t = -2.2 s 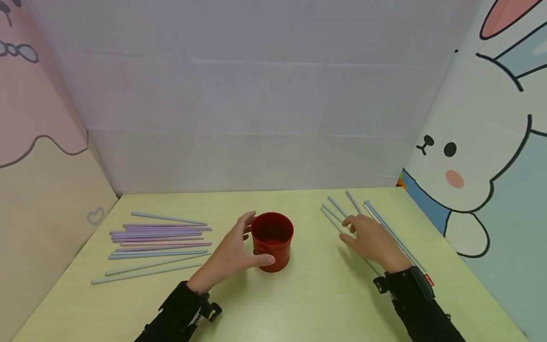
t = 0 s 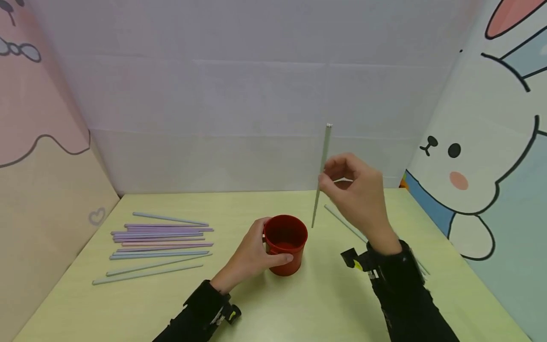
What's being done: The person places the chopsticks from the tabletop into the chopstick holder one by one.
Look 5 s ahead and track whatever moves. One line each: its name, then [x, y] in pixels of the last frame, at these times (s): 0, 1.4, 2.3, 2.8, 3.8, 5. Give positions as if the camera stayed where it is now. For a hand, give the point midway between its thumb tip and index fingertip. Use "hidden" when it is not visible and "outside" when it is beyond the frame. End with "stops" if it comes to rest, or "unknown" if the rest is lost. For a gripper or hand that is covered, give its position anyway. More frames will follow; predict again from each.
pale green chopstick: [321, 176] [288, 210] [283, 220] [282, 214] stops
pale green chopstick: [358, 236] [358, 236] [358, 236] [358, 236] [358, 236] [348, 211]
right hand: [321, 175] [288, 204] [285, 209] [318, 190] [347, 220] [341, 206]

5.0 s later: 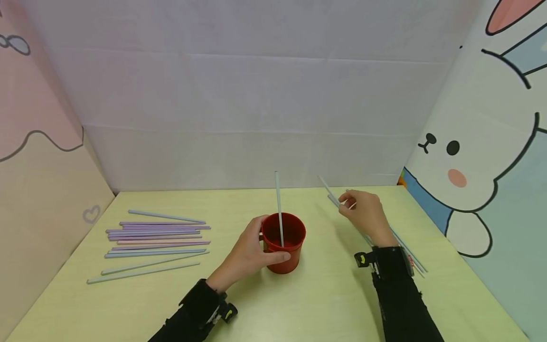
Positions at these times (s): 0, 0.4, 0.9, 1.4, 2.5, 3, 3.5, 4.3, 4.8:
pale green chopstick: [346, 209] [339, 190] [331, 175] [310, 187] [292, 208] [284, 212] stops
right hand: [340, 204] [337, 184] [330, 176] [311, 184] [292, 204] [289, 206] [314, 191] [348, 210] [350, 219]

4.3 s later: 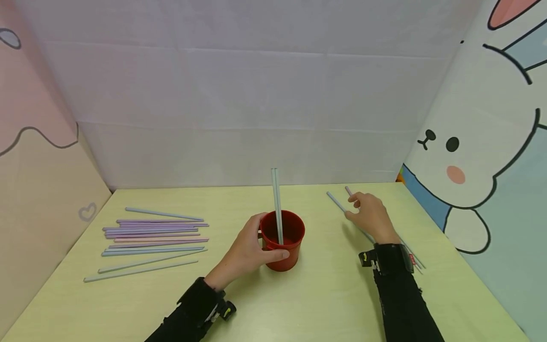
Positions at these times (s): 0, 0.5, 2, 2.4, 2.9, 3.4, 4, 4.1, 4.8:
light blue chopstick: [355, 222] [355, 222] [333, 188] [320, 173] [313, 174] [301, 187] [292, 200] [292, 202] [285, 210]
right hand: [347, 207] [348, 216] [333, 186] [321, 178] [310, 180] [300, 191] [292, 203] stops

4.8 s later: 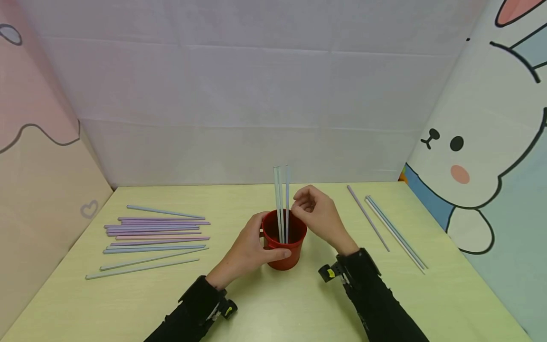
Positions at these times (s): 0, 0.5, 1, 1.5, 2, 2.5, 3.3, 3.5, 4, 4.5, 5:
purple chopstick: [368, 219] [368, 219] [368, 219] [368, 219] [367, 217] [360, 214] [333, 160] [326, 160] [302, 177] [297, 191] [295, 202]
right hand: [293, 204] [326, 188] [354, 197] [361, 211] [367, 218] [359, 213] [329, 175] [321, 176] [299, 188] [294, 198] [293, 201]

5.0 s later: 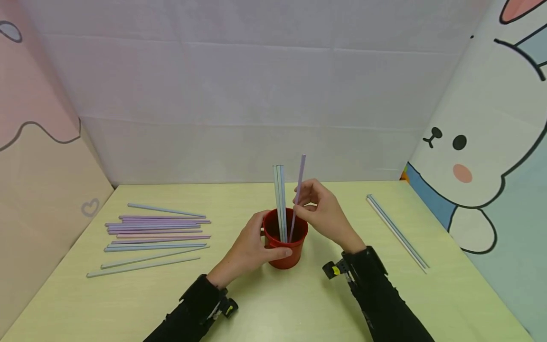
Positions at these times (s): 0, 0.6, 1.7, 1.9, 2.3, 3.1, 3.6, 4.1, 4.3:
purple chopstick: [297, 201] [286, 208] stops
pinkish white chopstick: [396, 236] [396, 236] [396, 236] [396, 236] [395, 236] [369, 213] [341, 182] [324, 177] [312, 185]
right hand: [295, 200] [314, 185] [379, 214] [382, 218] [381, 221] [360, 204] [340, 172] [326, 171] [314, 177]

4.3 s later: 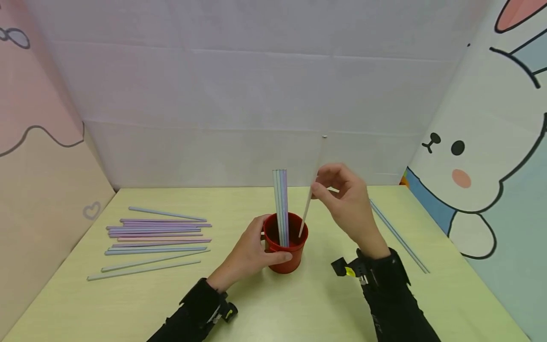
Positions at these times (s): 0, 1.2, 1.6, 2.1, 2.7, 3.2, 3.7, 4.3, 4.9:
pinkish white chopstick: [312, 188] [295, 207] [289, 212] stops
light blue chopstick: [397, 236] [397, 236] [397, 236] [397, 236] [397, 236] [397, 236] [392, 237] [372, 208] [337, 175]
right hand: [314, 181] [295, 201] [293, 203] [330, 183] [374, 199] [382, 219] [381, 224] [366, 197] [337, 171]

